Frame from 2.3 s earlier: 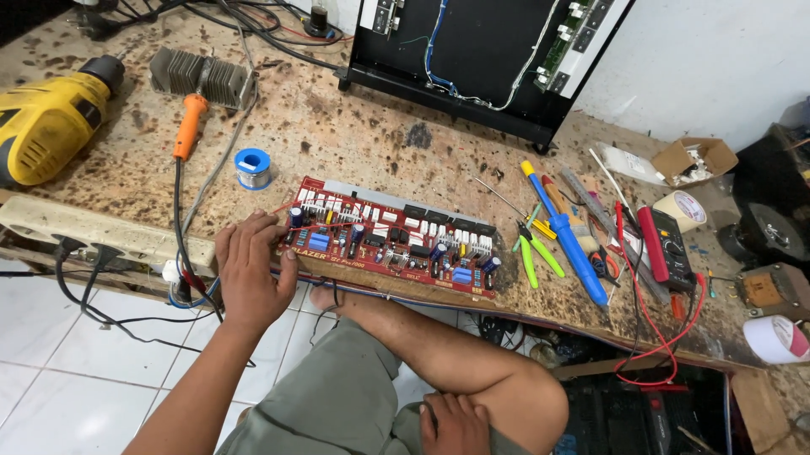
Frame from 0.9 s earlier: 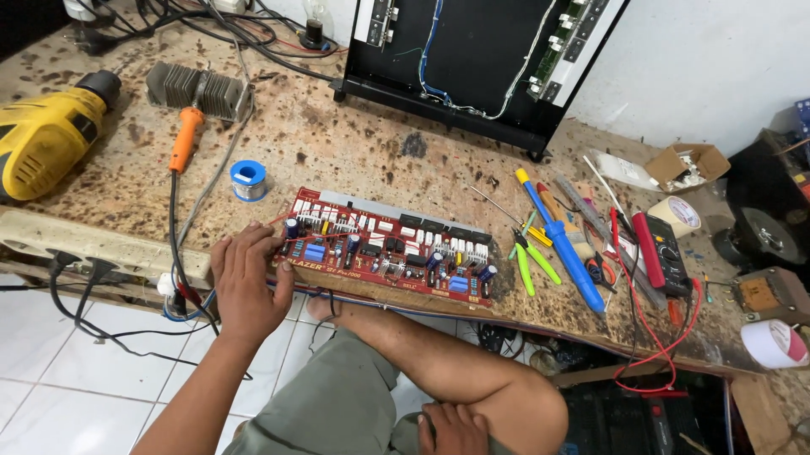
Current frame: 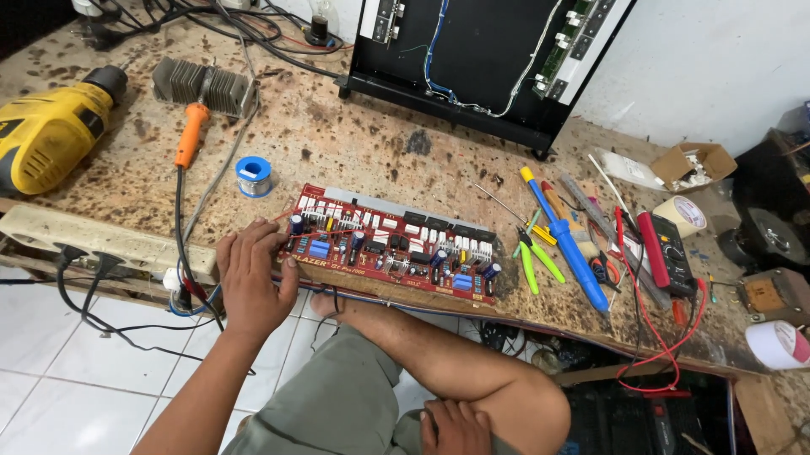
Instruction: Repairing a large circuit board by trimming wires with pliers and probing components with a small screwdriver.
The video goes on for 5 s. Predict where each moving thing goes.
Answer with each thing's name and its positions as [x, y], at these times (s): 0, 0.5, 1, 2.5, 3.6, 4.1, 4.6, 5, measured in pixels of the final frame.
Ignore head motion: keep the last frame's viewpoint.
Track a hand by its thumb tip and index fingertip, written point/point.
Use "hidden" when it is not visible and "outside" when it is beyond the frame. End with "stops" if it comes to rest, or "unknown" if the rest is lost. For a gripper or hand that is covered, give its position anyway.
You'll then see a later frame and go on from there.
right hand: [425, 414]/[427, 405] [424, 413]/[427, 406] [424, 414]/[427, 405] [424, 415]/[427, 405] [433, 387]/[435, 366] [447, 265]/[468, 238] [450, 269]/[470, 242] [439, 269]/[466, 238]

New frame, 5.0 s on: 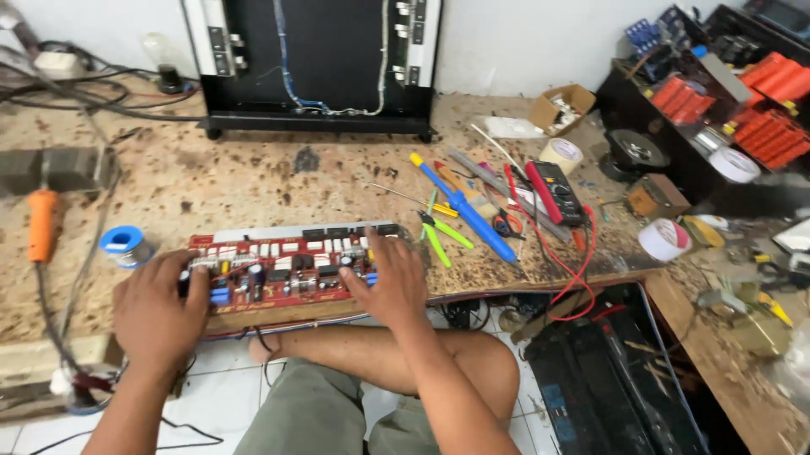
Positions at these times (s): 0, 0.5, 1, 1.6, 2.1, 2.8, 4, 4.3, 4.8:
left hand: [199, 270]/[193, 256] [195, 271]/[187, 256] [202, 268]/[191, 257] [204, 265]/[196, 249] [284, 203]/[270, 171] [334, 224]/[335, 208] [324, 234]/[332, 221] stops
right hand: [345, 271]/[364, 234] [352, 264]/[360, 238] [443, 208]/[445, 203] [431, 209]/[435, 204] [433, 200]/[431, 200] [433, 198]/[431, 198] [403, 217]/[389, 203] [406, 219]/[393, 215] [405, 223]/[398, 222]

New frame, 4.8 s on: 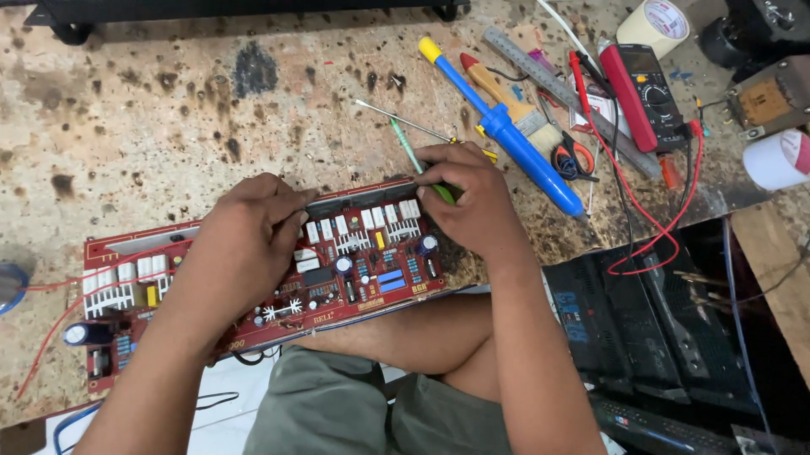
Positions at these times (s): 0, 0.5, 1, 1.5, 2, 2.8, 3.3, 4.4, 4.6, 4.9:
left hand: [302, 219]/[315, 204] [304, 215]/[318, 201] [299, 214]/[319, 200] [298, 213]/[317, 199] [279, 221]/[316, 190] [276, 224]/[304, 180] [264, 231]/[304, 175] [312, 218]/[316, 202] stops
right hand: [425, 187]/[415, 187] [420, 193]/[420, 190] [415, 195]/[411, 180] [411, 195]/[407, 182] stops

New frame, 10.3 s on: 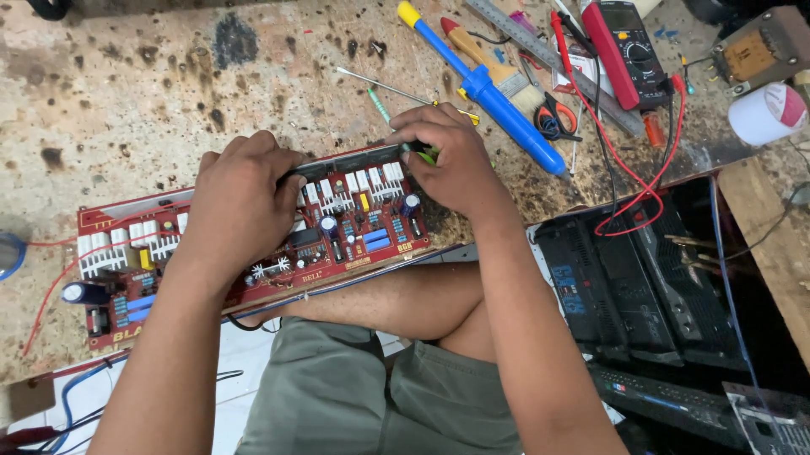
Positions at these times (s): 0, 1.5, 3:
right hand: [403, 156]/[390, 149] [467, 109]/[449, 94] [452, 107]/[439, 97]

